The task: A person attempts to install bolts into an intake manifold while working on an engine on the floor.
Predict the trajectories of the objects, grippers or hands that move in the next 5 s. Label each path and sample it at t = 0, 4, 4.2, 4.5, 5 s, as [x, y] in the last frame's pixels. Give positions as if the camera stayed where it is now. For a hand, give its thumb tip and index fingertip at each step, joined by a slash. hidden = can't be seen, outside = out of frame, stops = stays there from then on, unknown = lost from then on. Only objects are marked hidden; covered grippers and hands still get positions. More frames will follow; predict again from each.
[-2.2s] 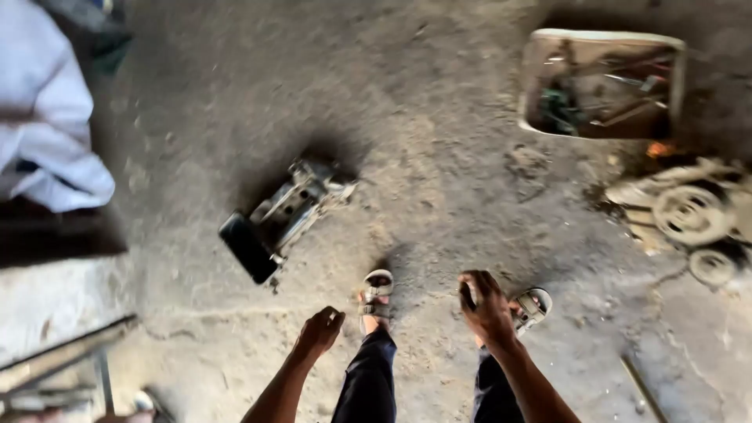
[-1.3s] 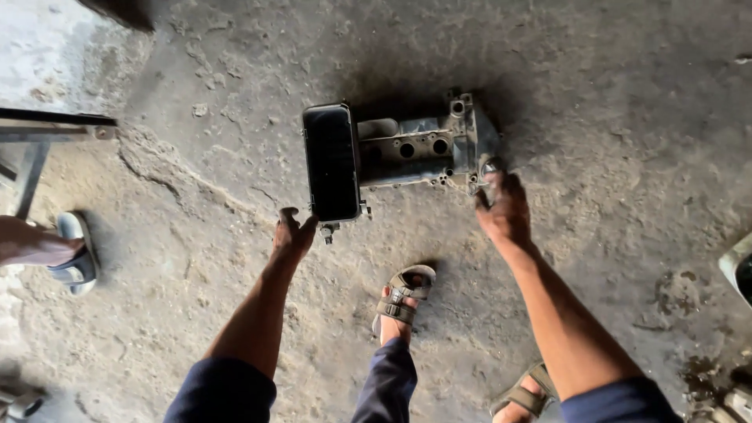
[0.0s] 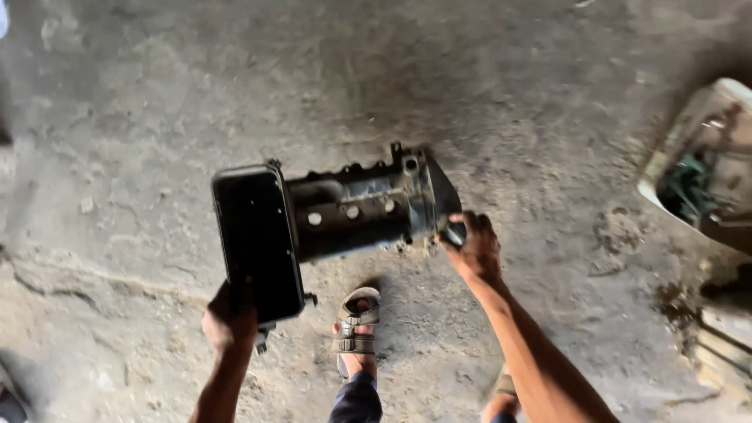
dark engine valve cover with air box: [341, 219] outside outside outside outside
left hand: [245, 279]/[242, 292] outside outside outside outside
right hand: [436, 236]/[454, 218] outside outside outside outside

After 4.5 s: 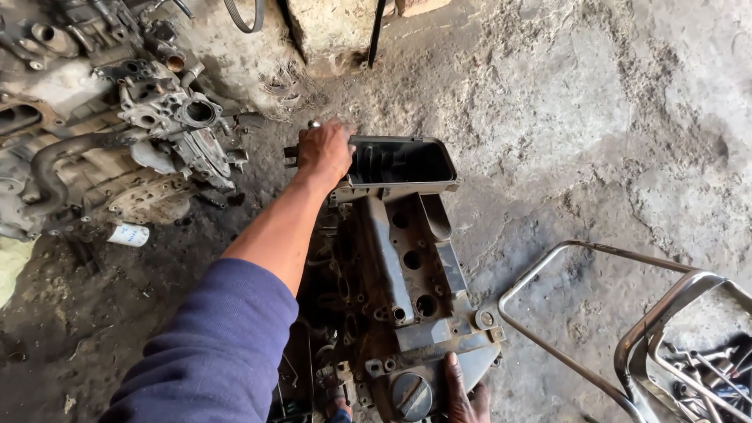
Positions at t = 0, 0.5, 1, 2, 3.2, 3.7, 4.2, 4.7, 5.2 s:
dark engine valve cover with air box: [409, 268] [407, 267] [405, 266] [409, 274] [408, 279] [407, 280] [408, 275] [407, 274] [406, 284]
left hand: [347, 128]/[350, 132] [345, 128]/[353, 131] [338, 151]/[340, 139] [353, 154]/[348, 136] [379, 367]/[355, 354] [392, 357]/[389, 352] [394, 360]/[386, 350] [395, 359]/[369, 355] [382, 381]/[370, 369]
right hand: [435, 344]/[467, 315] [441, 344]/[464, 350] [445, 351]/[450, 379] [441, 363]/[451, 390] [444, 371]/[458, 384] [485, 304]/[496, 307] [477, 304]/[462, 309] [471, 300]/[464, 311] [472, 291]/[472, 294]

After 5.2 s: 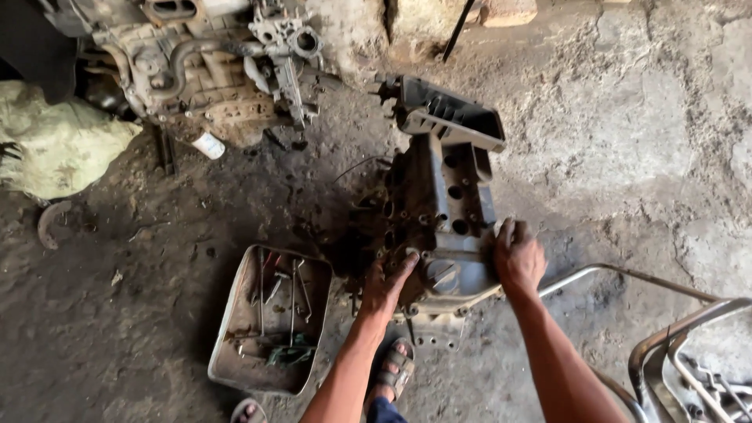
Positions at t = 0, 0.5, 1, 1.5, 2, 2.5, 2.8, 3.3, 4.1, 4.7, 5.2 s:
silver T-handle wrench: [293, 303] [293, 303] [293, 303] [293, 303] [294, 286] [281, 292] [284, 300] stops
handful of bolts: hidden hidden hidden hidden hidden hidden hidden hidden [262, 310] [241, 336] [234, 345]
left hand: [419, 248]/[403, 259] [273, 366]/[279, 368] [218, 391]/[224, 393] [258, 340]/[257, 334] [288, 327]/[287, 326] [277, 321]/[271, 323] [273, 302]/[280, 292] [284, 287]/[293, 286] [262, 301]/[267, 304] [252, 310]/[246, 328] [238, 344]/[243, 340]
right hand: [509, 219]/[506, 231] [457, 273]/[467, 263] [299, 348]/[299, 338] [291, 324]/[291, 315] [301, 311]/[300, 306] [283, 311]/[288, 300] [295, 314]/[294, 306] [294, 295]/[298, 288] [282, 298]/[286, 299] [254, 323]/[258, 318] [258, 358]/[259, 355]

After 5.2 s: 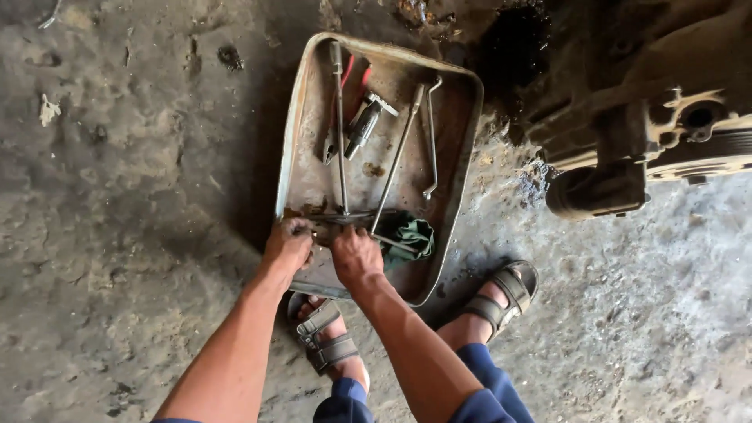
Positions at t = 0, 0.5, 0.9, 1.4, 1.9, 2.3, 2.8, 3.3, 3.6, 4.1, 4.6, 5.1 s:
green rag: [407, 237] [407, 237] [407, 237] [407, 237] [407, 237] [397, 248] [428, 253] [406, 199] stops
dark T-handle wrench: [341, 132] [341, 132] [341, 116] [343, 122] [346, 135] stops
handful of bolts: [302, 235] [323, 241] [313, 237] [303, 233] [317, 219] [319, 262] [323, 328] [398, 337] [327, 330] [306, 314] [311, 295] [321, 253]
left hand: [310, 234]/[313, 227] [331, 208]/[334, 231] [308, 212]/[307, 225] [299, 201]/[315, 218] [315, 172]/[329, 210] [285, 242]/[308, 271] [329, 265]/[342, 302] [388, 257]/[397, 307] [320, 264]/[329, 308] [309, 256]/[310, 293] [316, 242]/[316, 281] [350, 198]/[346, 231]
right hand: [345, 255]/[344, 250] [342, 222]/[342, 216] [337, 210]/[338, 206] [330, 205]/[336, 199] [397, 212]/[401, 202] [428, 252]/[412, 235] [451, 287]/[453, 275] [470, 310]/[454, 297] [402, 285]/[393, 268] [377, 237]/[396, 230] [385, 226]/[394, 236] [376, 242]/[377, 247]

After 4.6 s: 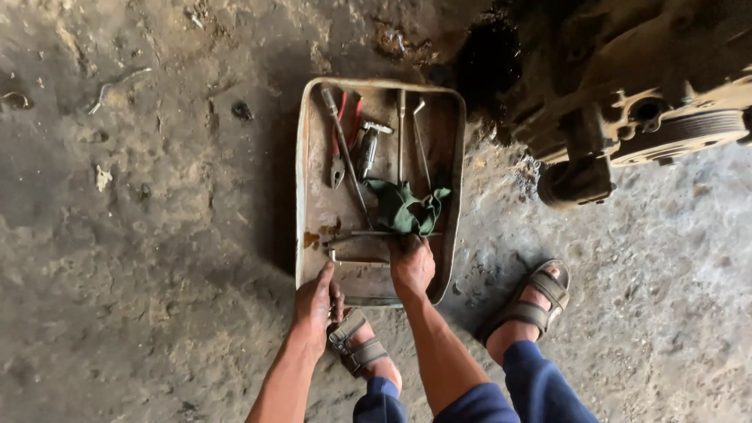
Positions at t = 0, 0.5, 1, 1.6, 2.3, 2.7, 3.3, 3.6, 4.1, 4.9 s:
L-shaped socket wrench: [357, 263] [357, 263] [355, 268] [552, 281] hidden hidden hidden hidden hidden hidden
handful of bolts: [333, 310] [336, 273] [312, 278] [492, 314] hidden hidden hidden hidden hidden hidden
left hand: [331, 264]/[335, 298] [355, 223]/[356, 251] [319, 243]/[330, 264] [505, 269]/[518, 271] unknown
right hand: [391, 240]/[401, 248] [383, 257]/[385, 261] [365, 286]/[368, 276] [562, 336]/[545, 280] unknown

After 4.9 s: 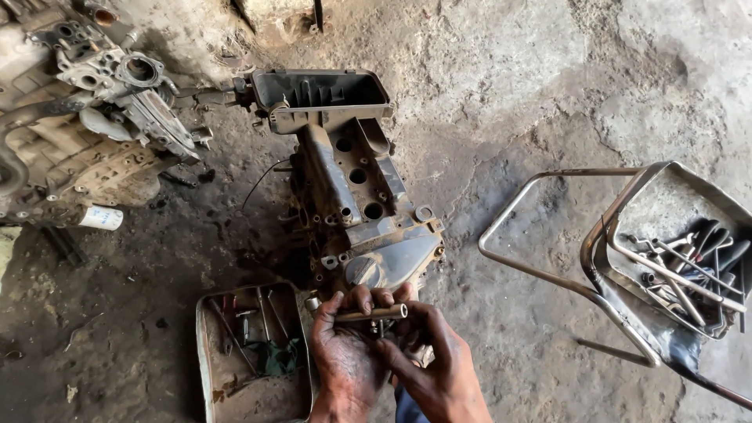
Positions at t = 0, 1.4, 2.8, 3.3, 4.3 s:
L-shaped socket wrench: [369, 314] [326, 336] [331, 344] [331, 347] [308, 335]
handful of bolts: [376, 328] [333, 346] [337, 356] [337, 359] [323, 348]
small metal bolt: [381, 330] [402, 295] [402, 295] [401, 294] [397, 306]
left hand: [340, 296]/[362, 316] [299, 316]/[315, 338] [305, 322]/[323, 346] [309, 318]/[327, 344] [291, 320]/[315, 320]
right hand: [380, 346]/[395, 315] [405, 304]/[405, 291] [402, 296]/[415, 297] [403, 298]/[410, 291] [351, 358]/[355, 334]

